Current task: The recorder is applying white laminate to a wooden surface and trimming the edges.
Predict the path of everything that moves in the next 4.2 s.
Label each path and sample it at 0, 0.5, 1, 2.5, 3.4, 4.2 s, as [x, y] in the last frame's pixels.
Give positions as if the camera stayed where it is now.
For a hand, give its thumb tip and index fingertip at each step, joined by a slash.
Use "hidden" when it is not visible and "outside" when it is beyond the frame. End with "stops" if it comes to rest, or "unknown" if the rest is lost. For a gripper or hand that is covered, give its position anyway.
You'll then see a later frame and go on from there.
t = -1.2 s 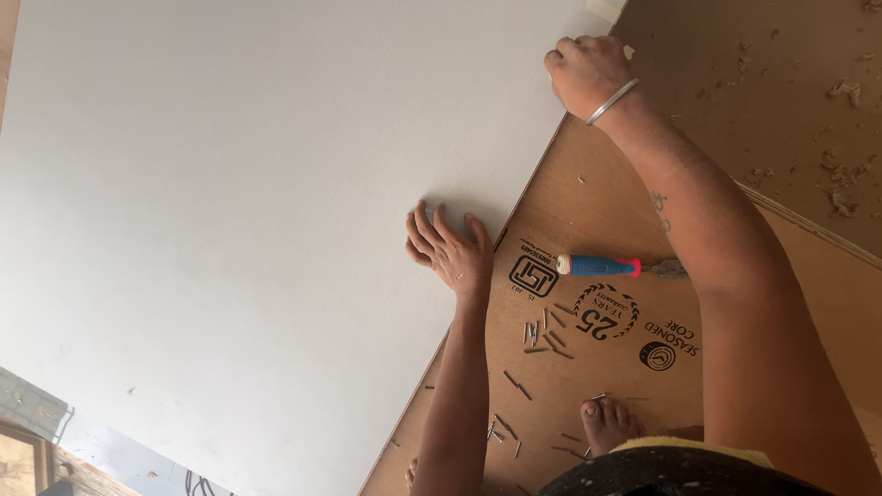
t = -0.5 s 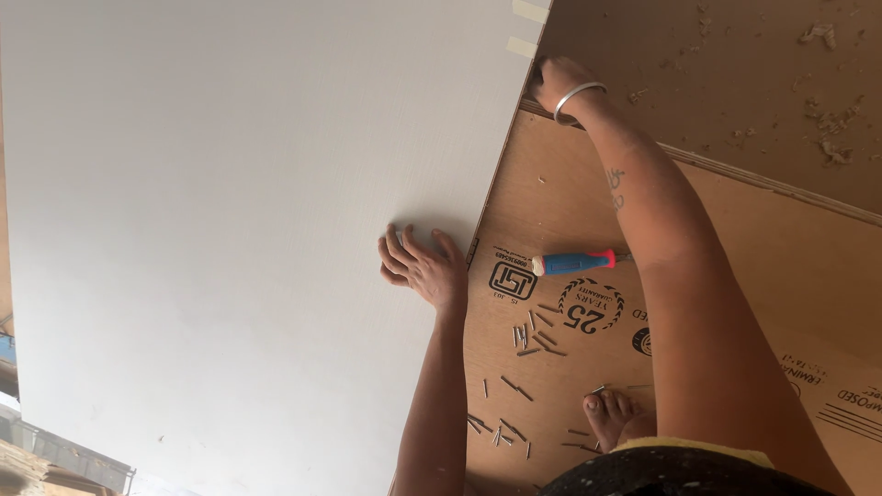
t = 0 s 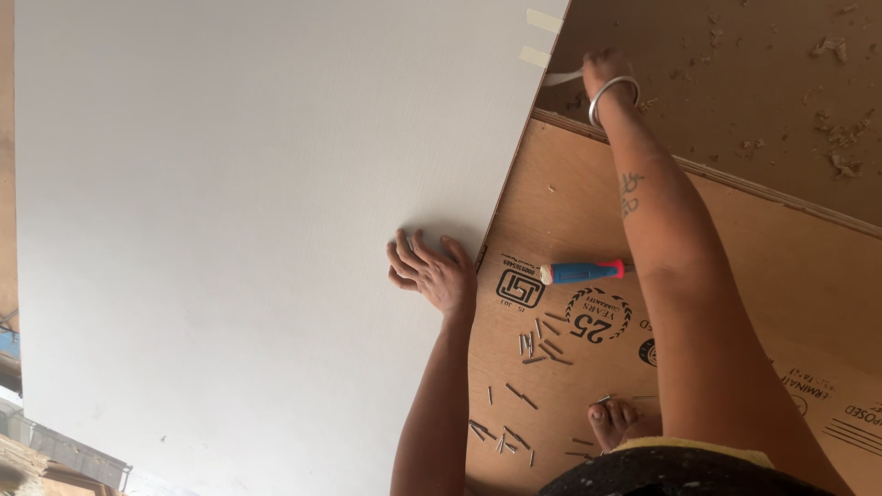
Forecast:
strip of masking tape: [562, 77] [531, 56] [532, 53] hidden [539, 19] [542, 13]
right hand: [585, 65]/[591, 73] [540, 45]/[534, 40] [536, 48]/[536, 51] [561, 67]/[560, 73] [545, 12]/[542, 14] [560, 3]/[550, 7]

